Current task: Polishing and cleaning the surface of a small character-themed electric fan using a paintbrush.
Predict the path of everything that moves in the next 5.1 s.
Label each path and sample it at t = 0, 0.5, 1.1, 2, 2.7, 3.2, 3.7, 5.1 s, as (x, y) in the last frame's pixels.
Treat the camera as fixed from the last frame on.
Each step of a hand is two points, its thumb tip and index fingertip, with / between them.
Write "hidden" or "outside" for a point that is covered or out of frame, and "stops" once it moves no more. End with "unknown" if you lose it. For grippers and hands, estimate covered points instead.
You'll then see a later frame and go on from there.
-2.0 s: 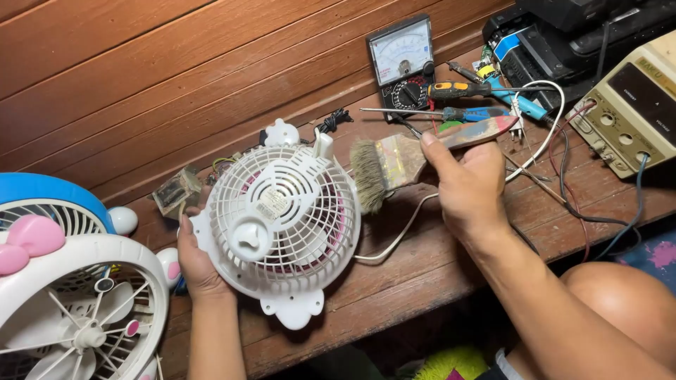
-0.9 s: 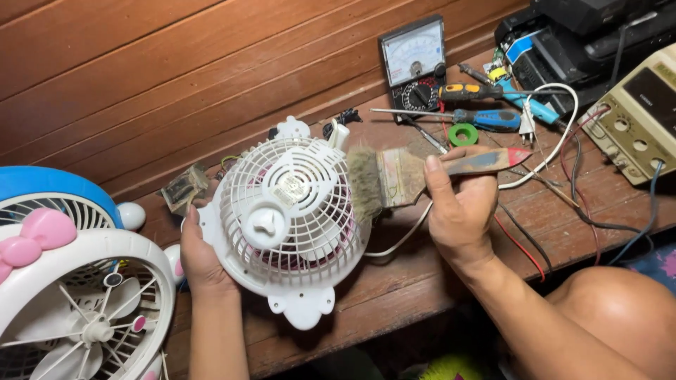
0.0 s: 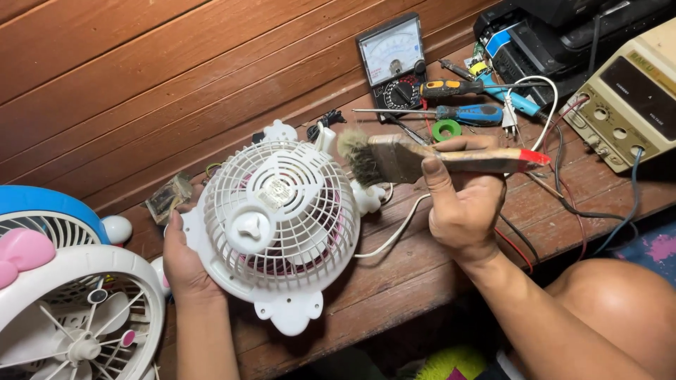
wooden paintbrush with red tip: (414, 160) (413, 181) (414, 183) (406, 203) (400, 243) (415, 259) (399, 235) (392, 155)
left hand: (182, 209)/(201, 206) (180, 208)/(199, 208) (179, 207)/(196, 207) (179, 206)/(195, 204) (175, 206)/(187, 207) (170, 199)/(185, 201) (173, 192)/(187, 197) (178, 198)/(197, 199)
right hand: (425, 153)/(440, 149) (401, 180)/(411, 169) (410, 182)/(419, 173) (407, 203)/(414, 193) (406, 239)/(411, 226) (420, 256)/(414, 257) (408, 233)/(412, 229) (406, 128)/(403, 135)

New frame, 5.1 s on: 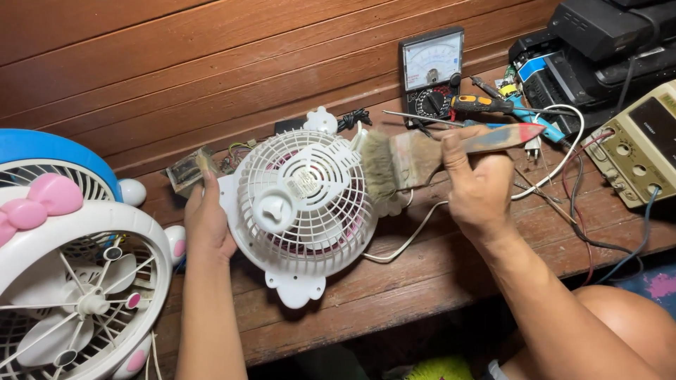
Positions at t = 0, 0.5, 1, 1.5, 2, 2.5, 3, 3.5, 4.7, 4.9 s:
small white character fan with pink grille: (302, 205) (305, 201) (303, 202) (305, 200) (307, 208) (306, 221) (312, 222) (307, 221) (308, 212) (307, 213)
wooden paintbrush with red tip: (428, 156) (423, 166) (430, 173) (440, 179) (551, 134) (483, 204) (465, 191) (465, 215) (496, 182) (517, 169)
left hand: (206, 169)/(220, 174) (212, 165)/(219, 177) (200, 169)/(218, 188) (197, 168)/(218, 181) (182, 177)/(205, 168) (172, 160)/(202, 177) (174, 158)/(206, 177) (164, 158)/(204, 176) (161, 151)/(199, 168) (161, 153)/(198, 161)
right hand: (448, 131)/(440, 139) (429, 145)/(427, 154) (442, 152)/(447, 160) (457, 153)/(455, 160) (605, 110)/(596, 102) (518, 217)/(494, 189) (481, 196)/(474, 178) (497, 221)/(475, 204) (530, 183)/(514, 173) (554, 181)/(544, 159)

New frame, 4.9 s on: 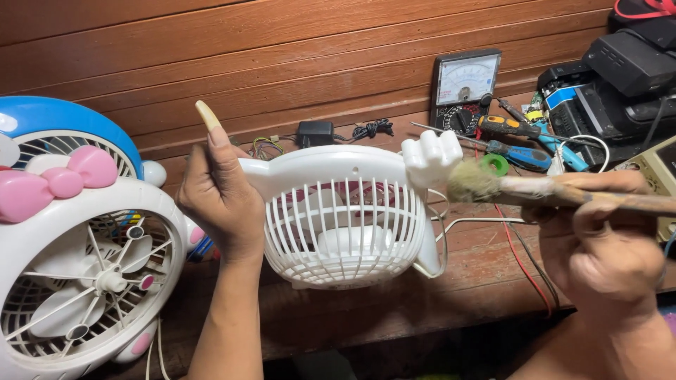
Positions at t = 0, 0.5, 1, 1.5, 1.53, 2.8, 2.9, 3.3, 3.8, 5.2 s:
small white character fan with pink grille: (342, 213) (343, 212) (343, 208) (341, 214) (342, 214) (338, 208) (336, 196) (333, 169) (333, 170) (334, 186)
wooden paintbrush with red tip: (555, 193) (520, 199) (502, 205) (502, 255) (502, 250) (496, 236) (487, 234) (474, 158) (537, 188) (472, 186)
left hand: (213, 139)/(241, 151) (213, 135)/(242, 150) (212, 133)/(242, 151) (217, 137)/(244, 158) (216, 136)/(244, 159) (223, 122)/(239, 158) (236, 107)/(240, 145) (254, 139)/(269, 137) (253, 143)/(264, 166) (259, 163)/(271, 186)
right hand: (595, 209)/(581, 186) (551, 204)/(535, 194) (535, 212)/(512, 207) (537, 269)/(506, 257) (538, 260)/(508, 250) (523, 246)/(509, 233) (509, 252)/(523, 236) (495, 145)/(497, 146) (575, 189)/(570, 176) (489, 171)/(492, 176)

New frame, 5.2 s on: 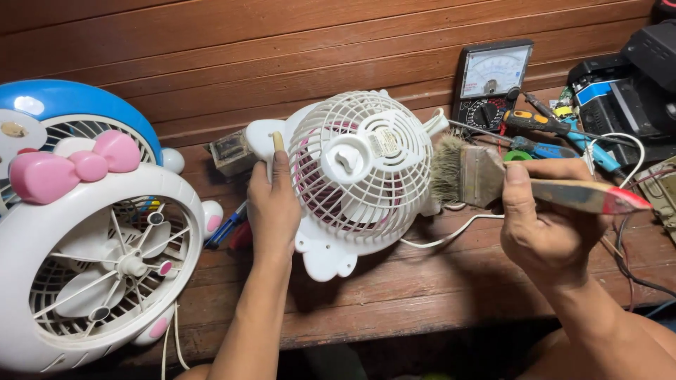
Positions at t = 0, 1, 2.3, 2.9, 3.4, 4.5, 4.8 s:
small white character fan with pink grille: (353, 177) (359, 172) (374, 166) (373, 166) stops
wooden paintbrush with red tip: (499, 179) (530, 177) (460, 220) (441, 263) (460, 237) (454, 259) (467, 261)
left hand: (279, 152)/(289, 176) (289, 147)/(297, 147) (315, 146)/(315, 143) (307, 142)/(311, 131) (303, 142)/(309, 136) (310, 139)/(311, 135) (311, 141)/(313, 135)
right hand: (519, 164)/(520, 169) (572, 167)/(574, 173) (476, 269)/(465, 240) (463, 302)/(449, 286) (472, 272)/(471, 256) (455, 295)/(455, 278) (466, 299)/(469, 286)

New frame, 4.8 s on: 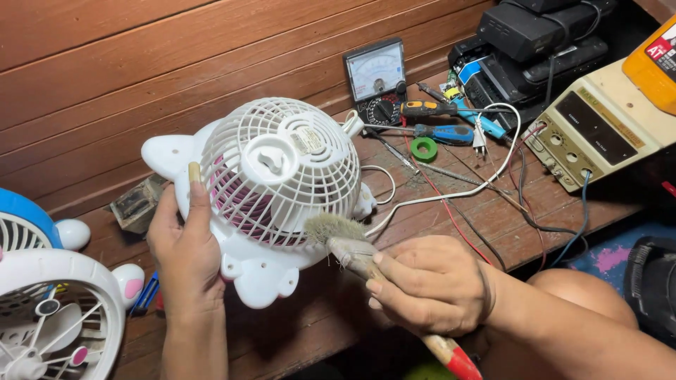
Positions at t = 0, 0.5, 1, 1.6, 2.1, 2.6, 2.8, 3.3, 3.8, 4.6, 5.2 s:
small white character fan with pink grille: (270, 190) (274, 188) (277, 186) (260, 190) (233, 162) (261, 163) (274, 165) (263, 172) (261, 169) (267, 176) (270, 182)
wooden paintbrush with red tip: (368, 264) (370, 250) (370, 251) (422, 229) (434, 204) (428, 165) (417, 151) (418, 166) (400, 160) (404, 168) (353, 175)
left hand: (195, 180)/(203, 171) (197, 177)/(209, 173) (197, 174)/(211, 172) (192, 182)/(205, 191) (224, 212)/(170, 193) (268, 222)/(209, 204) (287, 231)/(230, 211) (272, 234)/(222, 218) (268, 234)/(233, 211) (269, 248)/(232, 231) (270, 256)/(221, 239)
right hand: (374, 302)/(372, 289) (384, 284)/(381, 267) (388, 297)/(382, 281) (450, 255)/(452, 240) (469, 206)/(468, 202) (469, 150)/(475, 153) (457, 126)/(468, 138) (435, 141)/(445, 152) (430, 133)/(445, 140) (446, 146)/(459, 147) (382, 161)/(385, 153)

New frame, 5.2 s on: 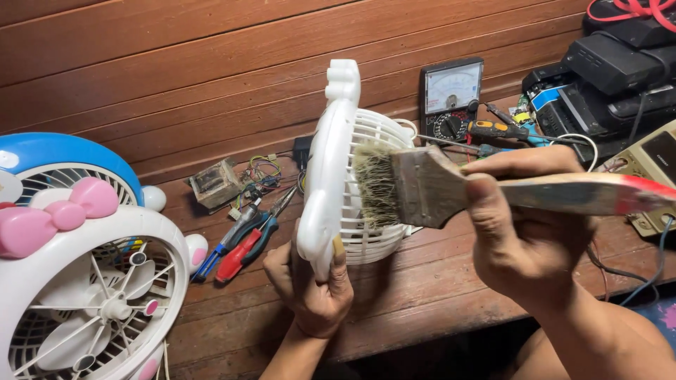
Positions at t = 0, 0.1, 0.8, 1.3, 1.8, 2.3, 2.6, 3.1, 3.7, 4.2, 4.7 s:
small white character fan with pink grille: (349, 183) (350, 185) (351, 187) (350, 193) (344, 189) (332, 184) (345, 184) (350, 183) (346, 183) (353, 183) (353, 182)
wooden paintbrush with red tip: (444, 188) (453, 182) (485, 176) (464, 204) (496, 159) (420, 186) (439, 205) (448, 217) (431, 212) (474, 190) (458, 171)
left hand: (338, 250)/(297, 227) (339, 254)/(298, 230) (333, 262)/(290, 232) (336, 234)/(305, 205) (312, 212)/(300, 206) (301, 204)/(293, 197) (330, 212)/(320, 205) (314, 207)/(308, 201) (311, 202)/(306, 200) (313, 206)/(306, 200) (306, 200)/(300, 198)
right hand: (479, 179)/(477, 171) (488, 156)/(489, 164) (523, 148)/(529, 160) (494, 176)/(494, 188) (525, 179)/(541, 151) (444, 208)/(439, 190) (464, 193)/(467, 197) (476, 204)/(469, 213) (463, 208)/(465, 211) (513, 165)/(508, 177) (496, 147)/(494, 154)

